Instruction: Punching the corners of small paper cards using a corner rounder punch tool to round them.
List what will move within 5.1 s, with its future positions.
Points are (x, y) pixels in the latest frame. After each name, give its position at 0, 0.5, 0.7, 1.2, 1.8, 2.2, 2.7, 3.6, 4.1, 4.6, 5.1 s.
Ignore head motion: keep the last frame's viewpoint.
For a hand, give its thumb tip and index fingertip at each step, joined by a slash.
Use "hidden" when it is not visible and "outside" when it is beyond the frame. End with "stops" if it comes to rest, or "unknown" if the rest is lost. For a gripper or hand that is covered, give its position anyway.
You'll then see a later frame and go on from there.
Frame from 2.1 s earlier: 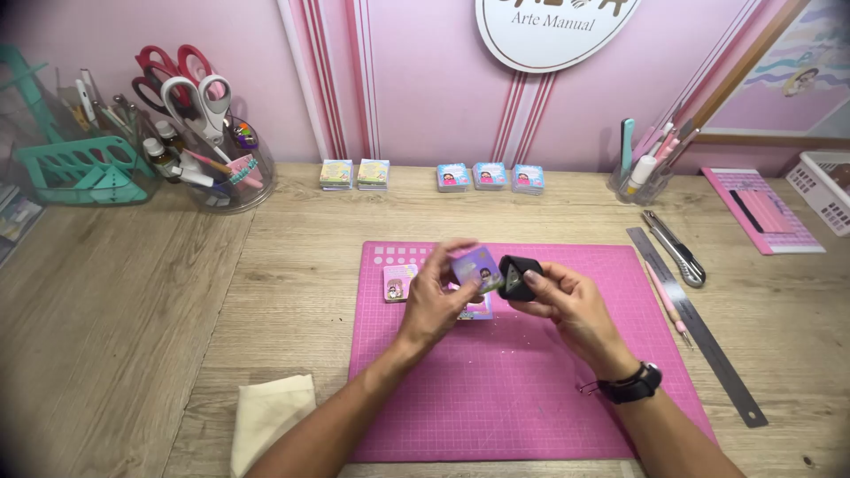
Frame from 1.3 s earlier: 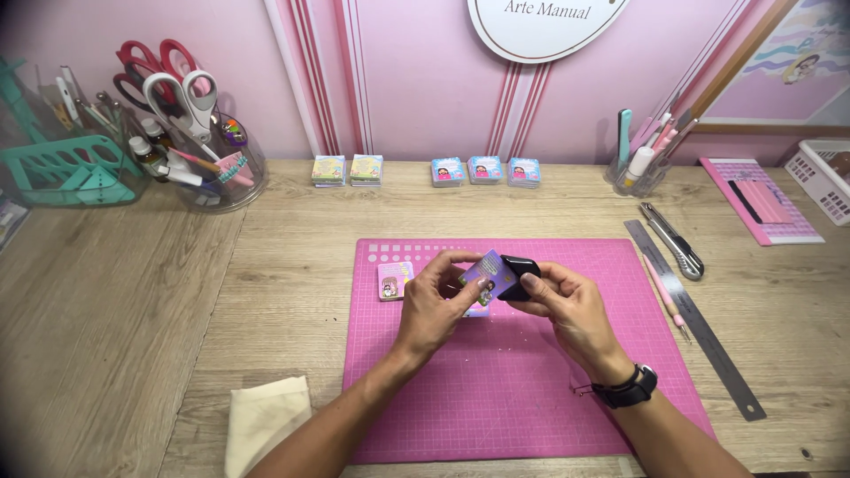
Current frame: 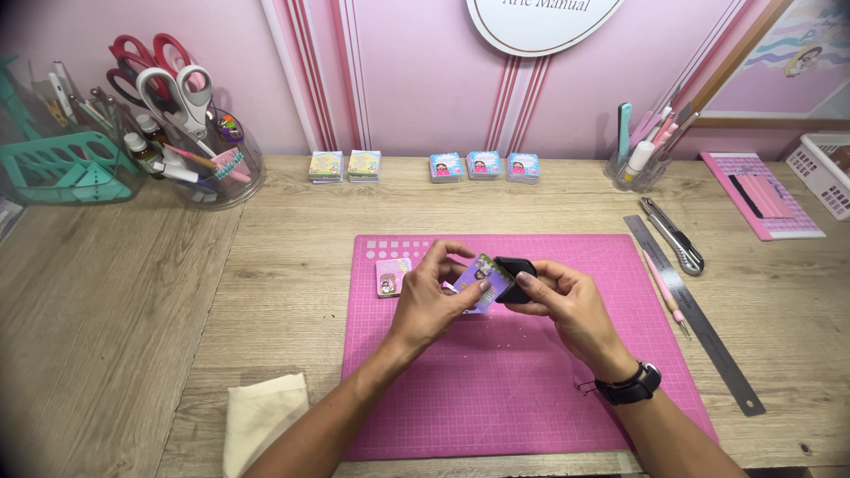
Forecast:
purple card with cartoon girl: (483, 281) (468, 270) (406, 259) (401, 264) (395, 271) (392, 276) (392, 276) (392, 276) (392, 276) (392, 276) hidden
pink-bordered text card: (467, 299) (467, 299) (467, 299) (467, 299) (473, 269) (486, 274) (484, 286) (480, 282) (472, 281) (478, 285) (402, 267)
left hand: (483, 286)/(471, 253) (469, 266)/(472, 243) (406, 254)/(424, 232) (434, 273)/(439, 252) (460, 270)/(449, 254) (479, 279)/(472, 259) (479, 283)/(475, 248) (480, 286)/(468, 250) (480, 274)/(488, 249) (486, 287)/(473, 261) (408, 266)/(423, 246)
right hand: (519, 272)/(508, 268) (522, 269)/(512, 263) (532, 263)/(523, 259) (528, 266)/(518, 264) (523, 269)/(515, 267) (515, 272)/(506, 268) (516, 273)/(507, 269) (511, 277)/(503, 271) (524, 270)/(514, 267) (513, 278)/(503, 271) (530, 265)/(521, 263)

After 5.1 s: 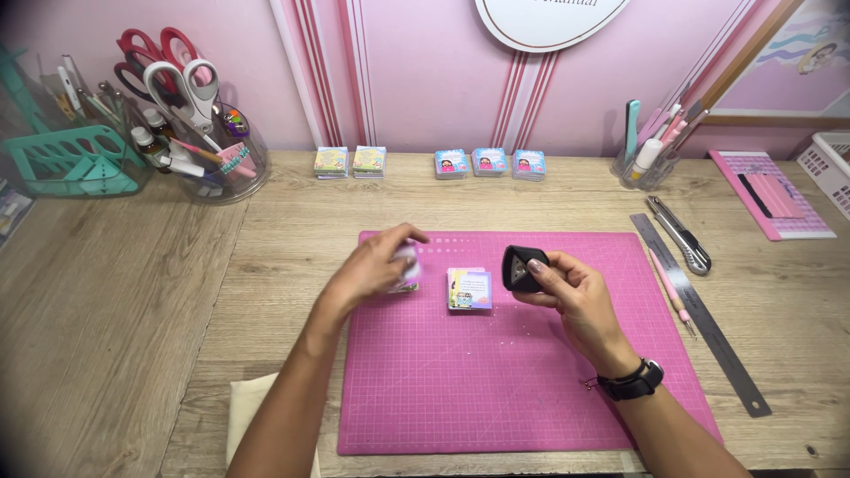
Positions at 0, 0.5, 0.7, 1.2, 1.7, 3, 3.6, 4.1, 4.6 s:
black corner rounder punch: (525, 268) (523, 270) (522, 272) (522, 272) (514, 276) (519, 275) (511, 281) (512, 283) (527, 266)
yellow and lavender text card: (469, 289) (469, 289) (471, 289) (470, 293) (483, 268) (469, 278) (477, 282) (480, 286) (445, 256)
left hand: (411, 264)/(426, 244) (440, 272)/(444, 252) (464, 301)/(462, 275) (465, 296)/(457, 276) (473, 267)/(471, 247) (475, 270)/(481, 255) (486, 278)/(463, 257) (489, 287)/(473, 254) (449, 247)/(457, 235)
right hand: (534, 265)/(524, 262) (531, 266)/(522, 262) (530, 266)/(521, 263) (530, 266)/(521, 263) (516, 272)/(507, 269) (527, 268)/(517, 263) (513, 274)/(502, 269) (516, 279)/(507, 271) (539, 260)/(528, 256)

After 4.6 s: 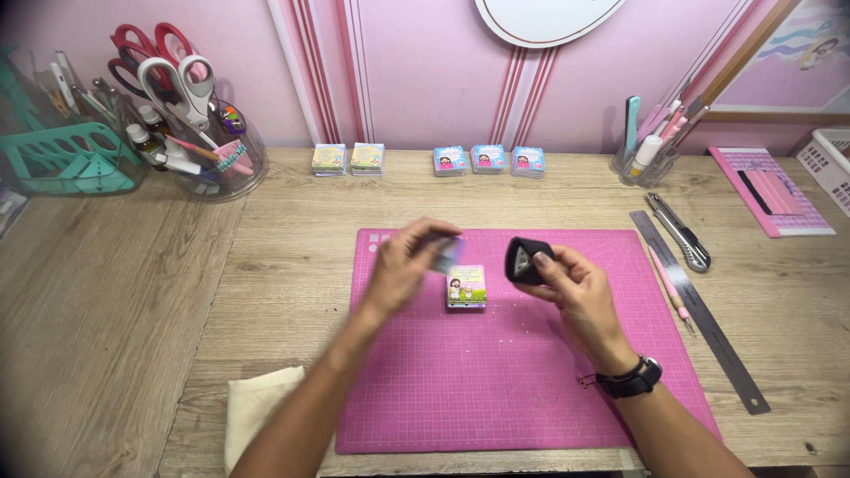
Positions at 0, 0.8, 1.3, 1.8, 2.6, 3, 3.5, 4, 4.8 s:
yellow and lavender text card: (445, 252) (405, 274) (406, 273) hidden hidden hidden (395, 270) stops
yellow and green illustrated card: (466, 285) (466, 285) (466, 285) (469, 282) (469, 284) (473, 267) (484, 269) stops
left hand: (449, 243)/(457, 230) (396, 292)/(423, 272) (403, 290)/(418, 272) (462, 297)/(457, 264) (452, 287)/(454, 269) (465, 273)/(456, 245) (482, 273)/(477, 250) (473, 273)/(469, 221) (481, 268)/(476, 250)
right hand: (539, 256)/(528, 252) (535, 259)/(526, 253) (534, 259)/(524, 254) (531, 262)/(522, 257) (530, 261)/(522, 255) (519, 268)/(512, 263) (516, 269)/(507, 263) (523, 266)/(514, 261) (516, 268)/(507, 263)

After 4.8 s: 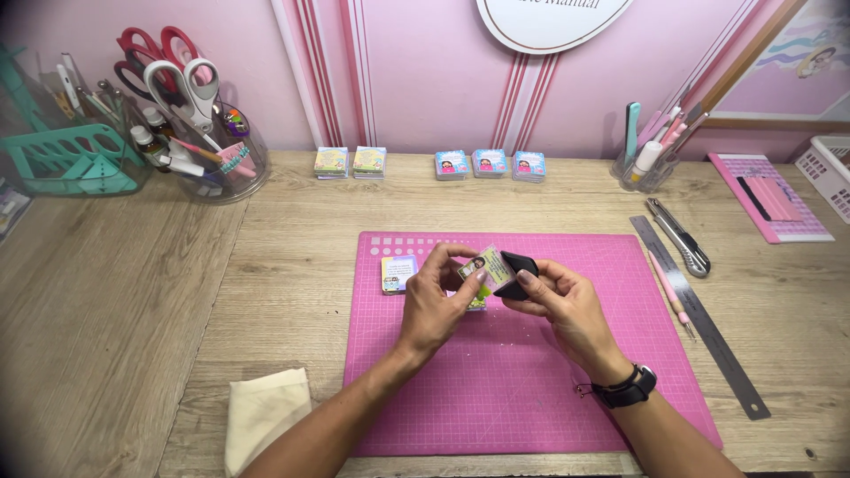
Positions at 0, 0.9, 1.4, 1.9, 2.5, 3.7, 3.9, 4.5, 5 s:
yellow and green illustrated card: (486, 272) (486, 276) (487, 270) (489, 276) (467, 257) (408, 272) (399, 274) stops
lilac card with round portrait: (466, 291) (466, 291) (466, 291) (466, 291) (466, 291) (476, 265) (489, 273) (477, 274) (487, 280)
left hand: (483, 271)/(478, 253) (483, 274)/(477, 239) (487, 285)/(485, 245) (486, 280)/(481, 252) (463, 248)/(478, 235) (470, 271)/(460, 250) (480, 274)/(472, 254) (475, 269)/(482, 246) (486, 276)/(478, 257)
right hand: (518, 271)/(509, 266) (520, 274)/(512, 268) (521, 268)/(511, 263) (524, 270)/(513, 266) (538, 260)/(527, 256) (519, 271)/(512, 268) (515, 272)/(507, 267) (525, 266)/(515, 262) (518, 271)/(507, 264)

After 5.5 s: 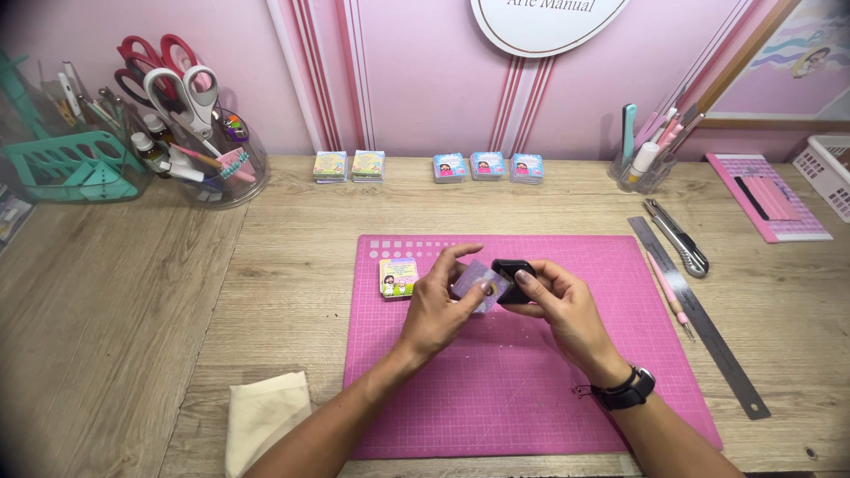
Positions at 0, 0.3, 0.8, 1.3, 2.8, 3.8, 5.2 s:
lilac card with round portrait: (481, 285) (480, 283) (482, 285) (483, 284) hidden hidden (398, 276)
pink card with girl and grass: hidden hidden hidden hidden (463, 291) (460, 285) (476, 274)
left hand: (484, 287)/(480, 248) (485, 284)/(471, 256) (490, 285)/(485, 249) (491, 288)/(475, 264) (453, 294)/(449, 276) (449, 278)/(447, 270) (470, 274)/(478, 235)

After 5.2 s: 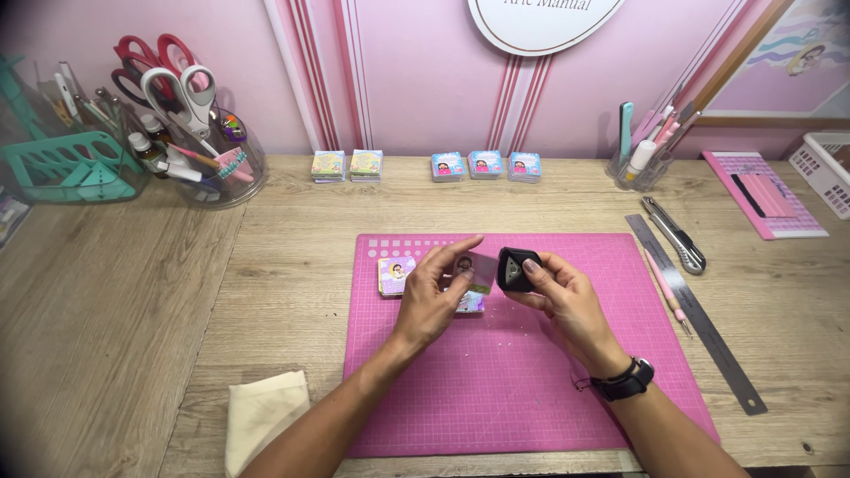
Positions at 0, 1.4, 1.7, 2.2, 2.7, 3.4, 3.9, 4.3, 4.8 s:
pink card with girl and grass: (474, 272) (486, 274) (485, 272) (487, 275) (482, 276) (399, 273) (397, 274) stops
light blue and pink illustrated card: (470, 301) (470, 301) (470, 301) (470, 301) (470, 301) (470, 301) (465, 279) (471, 257) (483, 269)
left hand: (468, 272)/(476, 234) (481, 279)/(481, 247) (477, 276)/(479, 245) (483, 279)/(478, 256) (482, 279)/(469, 250) (407, 264)/(403, 225) (453, 290)/(444, 271) (465, 269)/(456, 251) (477, 277)/(474, 259)

